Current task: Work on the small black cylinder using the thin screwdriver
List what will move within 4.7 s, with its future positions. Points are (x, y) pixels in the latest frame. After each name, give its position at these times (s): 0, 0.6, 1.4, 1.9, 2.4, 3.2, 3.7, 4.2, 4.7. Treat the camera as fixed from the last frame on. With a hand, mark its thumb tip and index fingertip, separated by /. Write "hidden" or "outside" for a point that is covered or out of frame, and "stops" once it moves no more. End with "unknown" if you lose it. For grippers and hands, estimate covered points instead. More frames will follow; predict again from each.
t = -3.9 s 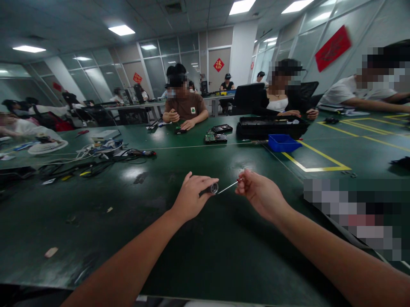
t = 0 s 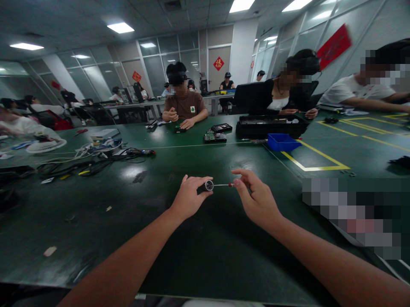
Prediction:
right hand: (235, 180)/(230, 174) (241, 170)/(236, 174) (234, 184)/(230, 185) (235, 180)/(227, 175) (235, 178)/(230, 180) (237, 177)/(231, 171) (243, 168)/(239, 172) (238, 174)/(235, 175) (235, 177)/(232, 177)

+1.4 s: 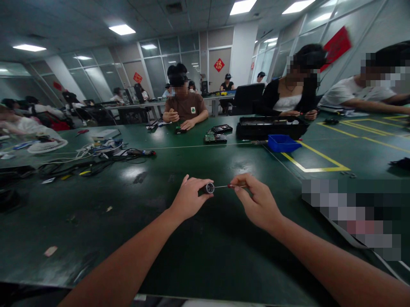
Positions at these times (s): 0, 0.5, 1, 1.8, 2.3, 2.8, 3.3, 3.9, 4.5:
right hand: (234, 185)/(230, 185) (235, 181)/(227, 176) (235, 179)/(230, 181) (236, 177)/(231, 172) (242, 168)/(239, 172) (238, 174)/(235, 176) (235, 178)/(232, 178) (234, 180)/(229, 178) (243, 167)/(238, 176)

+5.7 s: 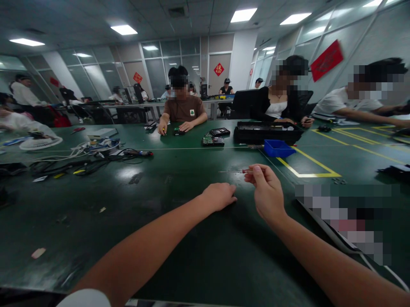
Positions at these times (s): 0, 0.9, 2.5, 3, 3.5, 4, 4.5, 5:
small black cylinder with silver rim: hidden (95, 187) hidden hidden hidden (151, 175) (195, 186) (198, 183)
thin red-handled screwdriver: (243, 171) (231, 178) (229, 182) (228, 182) (228, 182) (228, 183) (228, 183) (227, 188)
left hand: (237, 200)/(233, 196) (102, 176)/(106, 175) unknown
right hand: (255, 167)/(248, 168) (243, 171)/(238, 174) (238, 173)/(233, 177) (238, 173)/(233, 177) (237, 174)/(232, 178) (237, 175)/(232, 178) (236, 175)/(231, 178) (235, 176)/(229, 181)

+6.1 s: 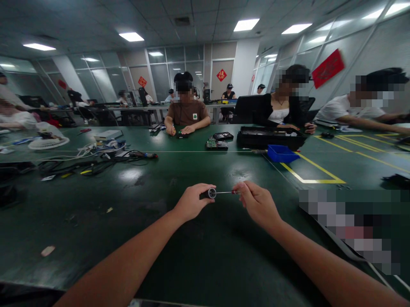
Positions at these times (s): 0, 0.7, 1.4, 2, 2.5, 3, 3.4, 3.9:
right hand: (238, 185)/(232, 190) (236, 185)/(231, 186) (242, 177)/(239, 182) (236, 188)/(233, 187) (239, 186)/(234, 186) (239, 181)/(236, 183) (242, 177)/(238, 182) (236, 186)/(232, 187)

